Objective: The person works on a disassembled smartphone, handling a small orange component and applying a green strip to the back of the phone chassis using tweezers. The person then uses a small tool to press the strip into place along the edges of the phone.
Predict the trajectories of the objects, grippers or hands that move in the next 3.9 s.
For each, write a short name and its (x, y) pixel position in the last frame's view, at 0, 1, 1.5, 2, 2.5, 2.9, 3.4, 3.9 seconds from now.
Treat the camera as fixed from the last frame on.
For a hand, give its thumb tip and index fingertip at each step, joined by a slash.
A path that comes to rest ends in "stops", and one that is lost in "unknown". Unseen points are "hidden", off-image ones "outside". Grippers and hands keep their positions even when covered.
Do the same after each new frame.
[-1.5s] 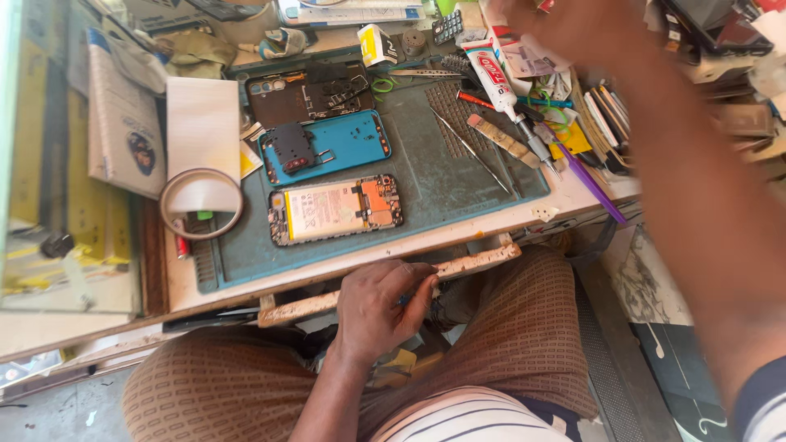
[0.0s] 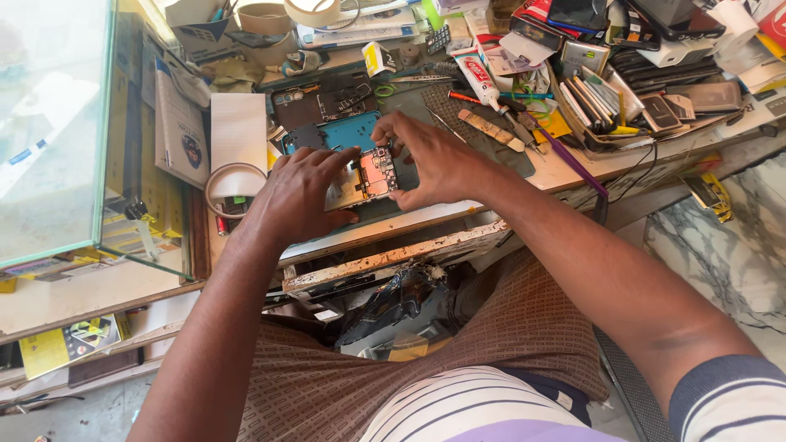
disassembled smartphone chassis with battery: (348, 182) (362, 185) (380, 197) (387, 205) (337, 221) (340, 235) (350, 243) (361, 248)
red and white T-7000 glue tube: (475, 76) (475, 76) (475, 76) (475, 76) (475, 76) (466, 73) (483, 66) (436, 125)
left hand: (351, 221)/(353, 146) (350, 171)/(369, 163) (411, 206)/(348, 141) (416, 209)/(376, 163) (290, 215)/(350, 194) (295, 230)/(358, 205) (306, 241)/(362, 211) (320, 242)/(374, 215)
right hand: (395, 200)/(380, 137) (417, 227)/(410, 209) (408, 246)/(392, 219) (409, 261)/(396, 233) (418, 232)/(410, 212) (490, 117)/(498, 95) (501, 79)/(510, 80) (462, 149)/(475, 147)

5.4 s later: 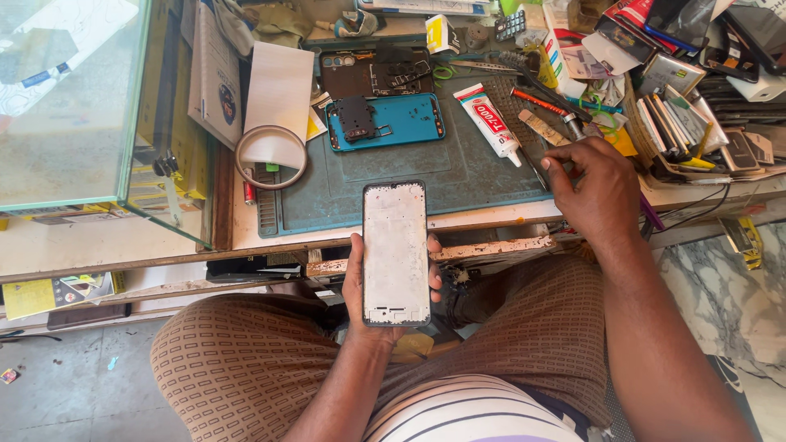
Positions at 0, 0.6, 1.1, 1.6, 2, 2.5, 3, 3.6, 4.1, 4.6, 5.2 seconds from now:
disassembled smartphone chassis with battery: (395, 254) (412, 257) (419, 265) (400, 257) (405, 217) (398, 188) stops
green rubber band: (442, 71) (442, 71) (442, 71) (442, 71) (442, 71) (434, 73) (503, 87) (526, 238) (444, 295) (461, 319) (463, 311)
left hand: (352, 236)/(415, 220) (390, 244)/(404, 217) (424, 259)/(414, 223) (380, 239)/(393, 208) (417, 240)/(400, 186) (415, 216)/(422, 170) (398, 229)/(399, 138) (449, 279)/(431, 259) (427, 294)/(431, 290) (444, 306)/(445, 311) (441, 307)/(445, 313)
right hand: (546, 162)/(552, 155) (586, 162)/(593, 156) (550, 124)/(555, 115) (460, 86)/(459, 76) (566, 97)/(570, 88) (439, 80)/(441, 74) (501, 100)/(508, 99) (521, 260)/(521, 250) (459, 318)/(461, 312) (460, 323)/(461, 318) (450, 326)/(457, 320)

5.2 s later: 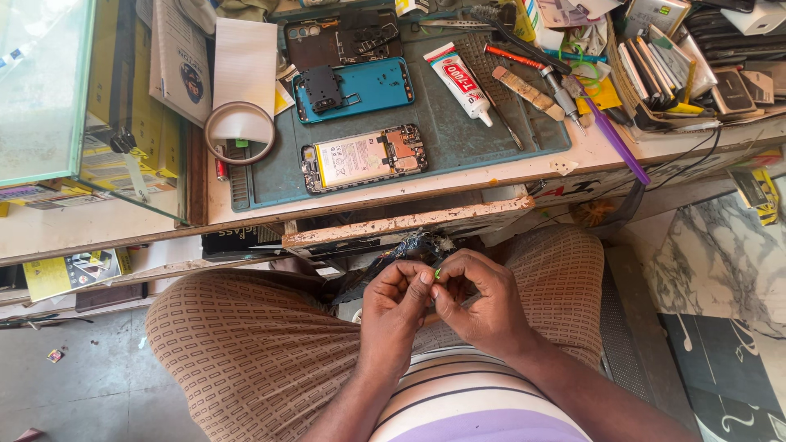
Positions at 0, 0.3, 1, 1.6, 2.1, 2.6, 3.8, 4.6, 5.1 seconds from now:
green rubber band: (437, 274) (438, 275) (444, 295) (465, 297) (456, 312) (459, 339) (444, 305) (407, 315) hidden
left hand: (425, 273)/(431, 280) (427, 274)/(431, 279) (441, 301)/(434, 306) (456, 316)/(445, 321) (447, 320)/(436, 322) (444, 342)/(438, 336) (419, 312)/(417, 282) (382, 275)/(381, 270) (393, 266)/(397, 250)
right hand: (433, 291)/(440, 285) (433, 292)/(436, 282) (452, 301)/(454, 292) (469, 295)/(465, 290) (458, 326)/(475, 323) (465, 349)/(472, 341) (464, 298)/(465, 304) (456, 321)/(451, 322) (412, 198)/(396, 111)

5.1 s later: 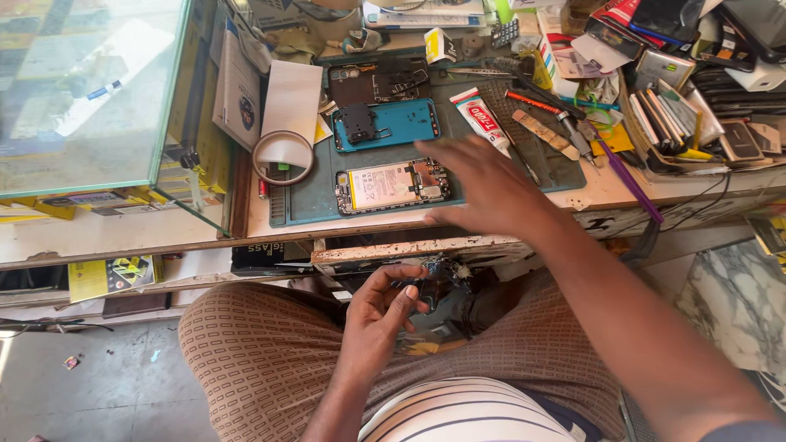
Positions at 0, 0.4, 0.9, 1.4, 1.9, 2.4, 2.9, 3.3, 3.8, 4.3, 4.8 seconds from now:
disassembled smartphone chassis with battery: (392, 185) (392, 191) (396, 240) (444, 336) (454, 352) (452, 353) (454, 348) (436, 329) (414, 308) (411, 299) (430, 292)
green rubber band: hidden hidden hidden (490, 261) (457, 266) (477, 269) (485, 303) (464, 341) (443, 356) (435, 325) (434, 288)
left hand: (413, 286)/(417, 272) (400, 274)/(404, 261) (360, 253)/(368, 231) (411, 287)/(432, 286) (446, 308)/(453, 303) (448, 310)/(455, 299) (450, 307)/(450, 301) (425, 291)/(425, 280) (393, 272)/(397, 266) (385, 267)/(387, 254) (382, 282)/(406, 254)
right hand: (434, 225)/(425, 147) (433, 222)/(408, 144) (428, 289)/(429, 198) (515, 266)/(477, 209) (515, 272)/(462, 219) (519, 251)/(469, 223) (484, 317)/(482, 313) (485, 412)/(473, 394) (476, 412)/(465, 404) (474, 391)/(460, 384) (480, 338)/(472, 310)

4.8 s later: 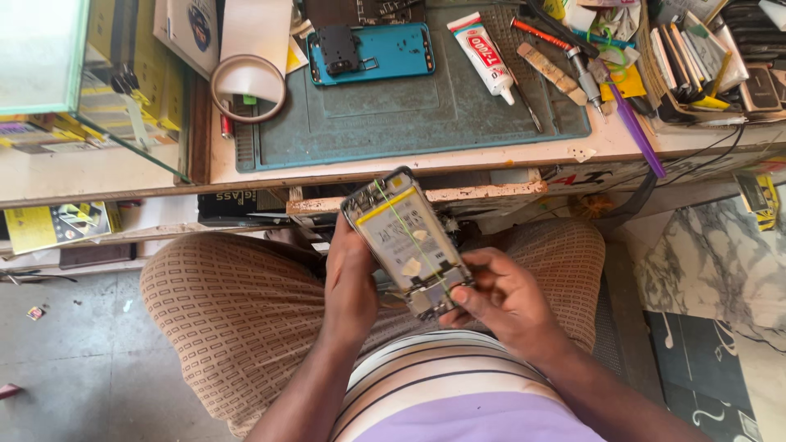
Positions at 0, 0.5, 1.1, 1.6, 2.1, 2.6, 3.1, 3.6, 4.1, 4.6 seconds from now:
disassembled smartphone chassis with battery: (407, 244) (407, 322) (405, 314) (398, 305) (397, 307) (375, 257) (374, 236) (376, 236) (381, 261) (385, 266)
red and white T-7000 glue tube: (480, 55) (480, 55) (480, 55) (480, 55) (480, 55) (480, 55) (494, 53) (516, 34) (484, 48) (484, 48)
green rubber band: (411, 241) (414, 328) (414, 316) (405, 305) (405, 308) (387, 251) (385, 229) (387, 231) (387, 262) (391, 267)
left hand: (353, 233)/(382, 202) (373, 242)/(466, 270) (384, 248)/(455, 250) (379, 242)/(437, 221) (363, 248)/(421, 225) (321, 237)/(371, 190) (320, 222)/(369, 171) (326, 225)/(370, 175) (327, 218)/(370, 179) (340, 219)/(380, 182)
right hand: (459, 294)/(451, 264) (471, 283)/(484, 278) (471, 269)/(464, 256) (467, 262)/(465, 245) (471, 247)/(467, 232) (538, 100)/(549, 92) (502, 82)/(517, 66) (530, 62)/(544, 52) (493, 14)/(489, 5) unknown

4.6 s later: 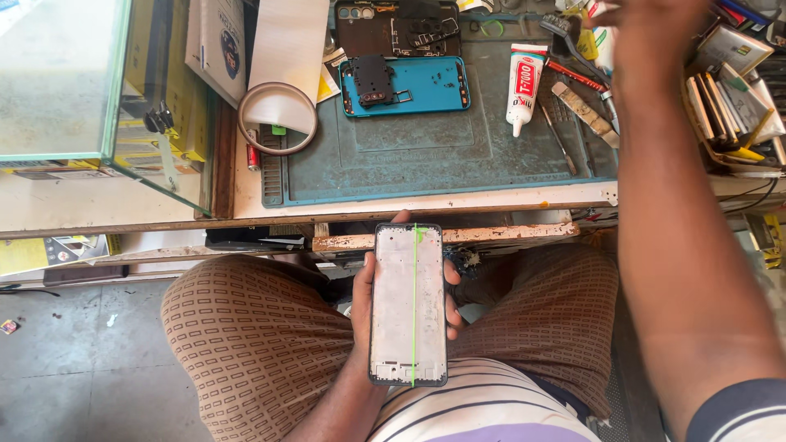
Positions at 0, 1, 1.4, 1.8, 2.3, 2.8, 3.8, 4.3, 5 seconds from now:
silver metal tweezers: (506, 17) (479, 230) (477, 239) (471, 249) (477, 246) (469, 255) stops
left hand: (365, 252)/(406, 214) (377, 253)/(446, 256) (374, 248)/(423, 221) (375, 247)/(425, 222) (378, 246)/(428, 223) stops

